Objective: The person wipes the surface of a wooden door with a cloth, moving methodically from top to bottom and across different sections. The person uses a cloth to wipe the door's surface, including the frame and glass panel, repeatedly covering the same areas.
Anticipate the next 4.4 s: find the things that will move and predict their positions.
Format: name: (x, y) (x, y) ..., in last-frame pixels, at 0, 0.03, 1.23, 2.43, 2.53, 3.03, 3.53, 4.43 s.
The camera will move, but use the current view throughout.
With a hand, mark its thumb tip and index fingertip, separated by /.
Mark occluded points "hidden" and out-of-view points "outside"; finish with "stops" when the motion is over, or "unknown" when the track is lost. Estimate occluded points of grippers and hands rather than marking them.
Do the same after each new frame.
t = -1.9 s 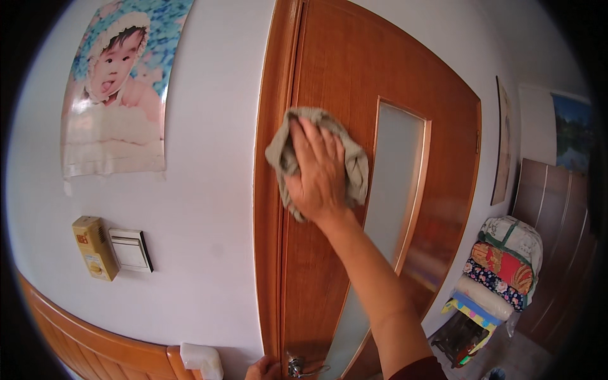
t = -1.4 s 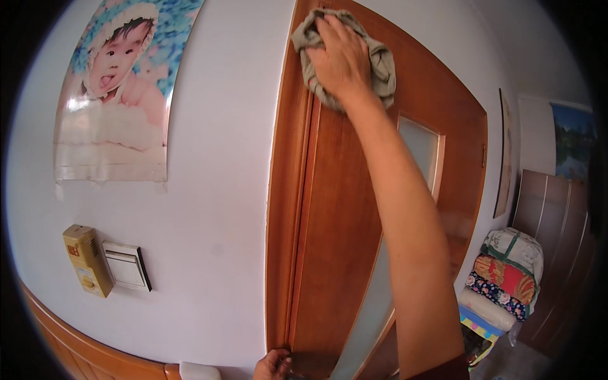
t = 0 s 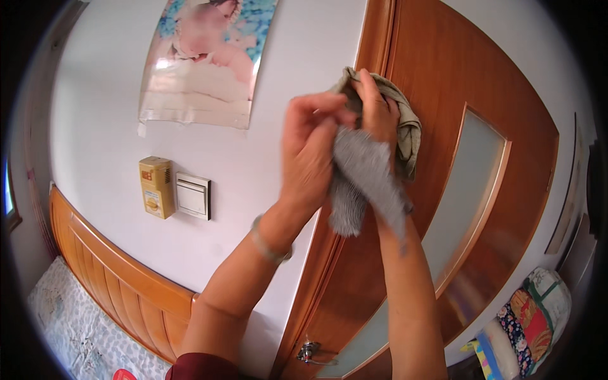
olive-beige cloth: (385, 119) (384, 117) (358, 55) (361, 57) (358, 63) (336, 155) (295, 288) (341, 157)
gray knitted cloth: (366, 182) (369, 171) (340, 251) (343, 303) (356, 313) (379, 332) (363, 348) (366, 349)
left hand: (332, 119)/(334, 104) (339, 113)/(340, 97) (393, 67)/(367, 34) (400, 60)/(370, 31) (397, 68)/(368, 37) (365, 167)/(343, 135) (319, 307)/(304, 283) (378, 159)/(345, 118)
right hand: (337, 114)/(364, 72) (341, 115)/(363, 73) (349, 236)/(365, 231) (350, 282)/(365, 278) (360, 293)/(373, 288) (384, 320)/(386, 310) (370, 341)/(370, 332) (376, 342)/(371, 333)

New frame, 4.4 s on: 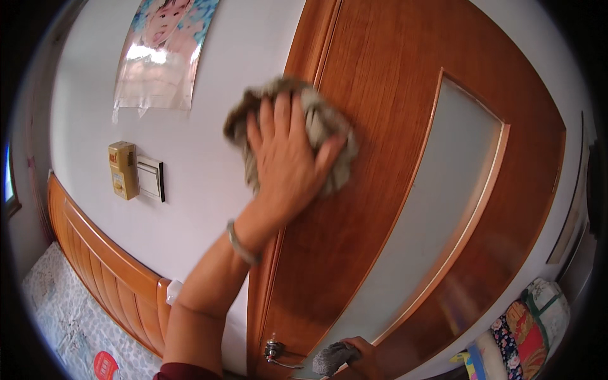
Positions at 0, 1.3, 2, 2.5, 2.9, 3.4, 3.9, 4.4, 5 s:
olive-beige cloth: (290, 136) (265, 234) (255, 336) (258, 317) (267, 283) (331, 140) hidden hidden (304, 269)
gray knitted cloth: (334, 358) (342, 349) (344, 347) (344, 342) (341, 343) (334, 343) (338, 348) (339, 350) (352, 363)
left hand: (337, 139)/(294, 92) (302, 240)/(267, 212) (277, 347)/(259, 329) (284, 329)/(263, 311) (296, 297)/(293, 271) (366, 161)/(385, 102) unknown
right hand: (346, 352)/(341, 341) (353, 341)/(349, 332) (354, 339)/(353, 331) (352, 337)/(353, 328) (348, 335)/(351, 328) (343, 338)/(345, 329) (347, 344)/(348, 333) (345, 344)/(345, 333) (357, 355)/(354, 347)

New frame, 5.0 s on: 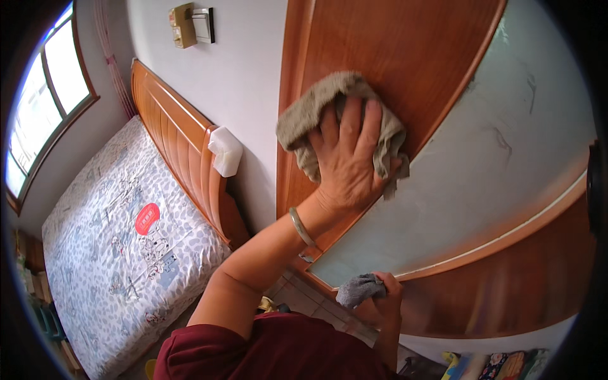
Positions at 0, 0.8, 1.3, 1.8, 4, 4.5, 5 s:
olive-beige cloth: (342, 128) (317, 238) (316, 212) (426, 80) hidden (312, 163) (314, 228)
gray knitted cloth: (360, 290) (344, 296) (350, 306) (383, 305) (402, 306) (406, 306) (407, 306)
left hand: (396, 160)/(370, 99) (344, 253)/(325, 228) (340, 220)/(310, 192) (467, 123)/(454, 58) unknown
right hand: (371, 284)/(374, 273) (355, 299)/(354, 282) (364, 309)/(365, 292) (389, 310)/(390, 300) (416, 304)/(419, 294) (418, 304)/(422, 293) (420, 304)/(426, 293)

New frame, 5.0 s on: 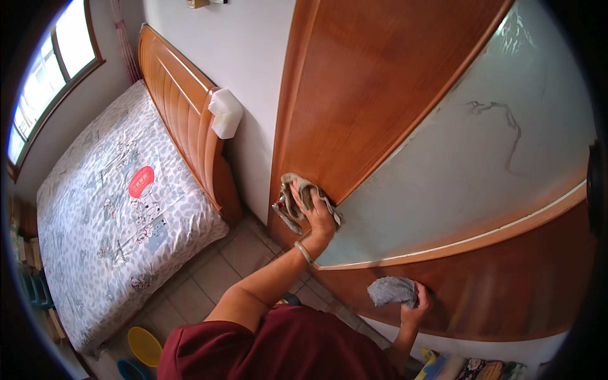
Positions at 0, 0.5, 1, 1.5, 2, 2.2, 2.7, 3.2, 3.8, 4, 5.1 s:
olive-beige cloth: (306, 199) (318, 200) (343, 140) (394, 6) hidden hidden outside (338, 156) (304, 210) (302, 209) (539, 221)
gray knitted cloth: (392, 292) (394, 290) (395, 286) (387, 285) (387, 288) (386, 289) (388, 285) (384, 291) (363, 320) (361, 318) (381, 321)
left hand: (314, 193)/(295, 183) (339, 197)/(313, 182) (396, 159)/(368, 113) (461, 39)/outside unknown
right hand: (405, 292)/(412, 281) (406, 291)/(413, 281) (409, 281)/(412, 274) (404, 282)/(407, 275) (397, 290)/(404, 281) (396, 291)/(405, 282) (399, 287)/(407, 278) (394, 293)/(401, 282) (375, 322)/(379, 312) (371, 319)/(375, 310) (394, 321)/(398, 315)

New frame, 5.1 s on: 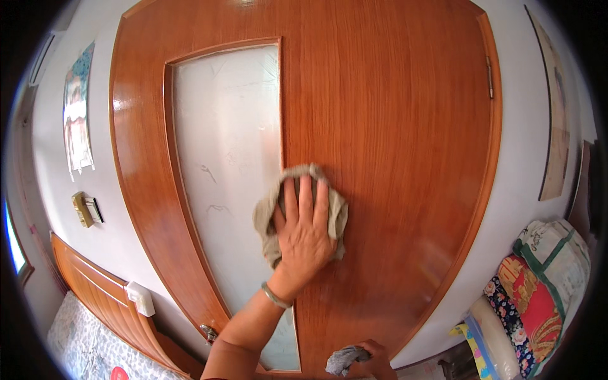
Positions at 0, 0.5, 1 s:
olive-beige cloth: (302, 215) (302, 97) (305, 134)
gray knitted cloth: (346, 360) (305, 352) (283, 364)
left hand: (322, 221)/(318, 180) (333, 51)/(331, 7) (275, 107)/(283, 91)
right hand: (356, 352)/(354, 346) (308, 356)/(311, 339) (283, 357)/(292, 354)

